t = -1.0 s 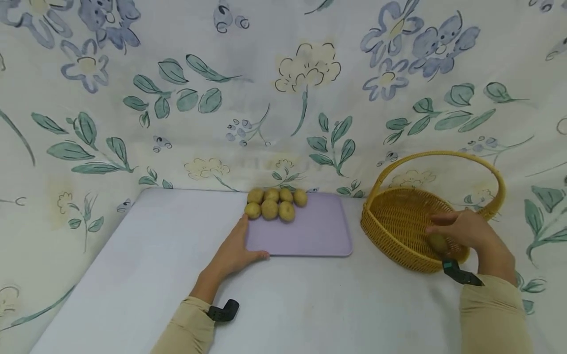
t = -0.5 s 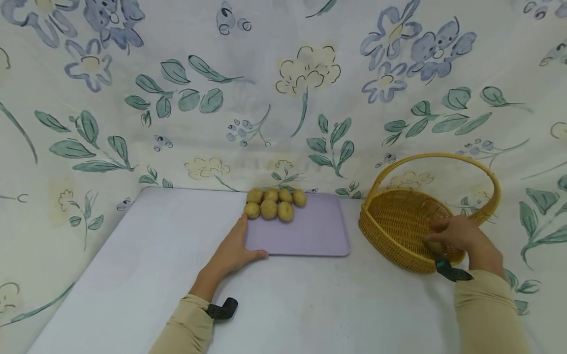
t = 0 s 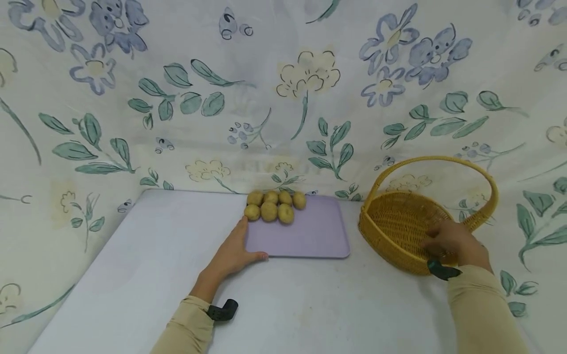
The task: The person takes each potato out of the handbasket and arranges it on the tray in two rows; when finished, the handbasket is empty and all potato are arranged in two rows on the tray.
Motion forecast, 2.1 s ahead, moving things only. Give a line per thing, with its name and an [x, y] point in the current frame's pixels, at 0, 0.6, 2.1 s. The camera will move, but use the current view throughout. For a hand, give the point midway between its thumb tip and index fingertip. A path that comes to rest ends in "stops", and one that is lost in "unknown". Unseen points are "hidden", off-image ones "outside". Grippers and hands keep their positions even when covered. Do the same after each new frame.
right hand: [416, 245] [421, 246] [307, 206]

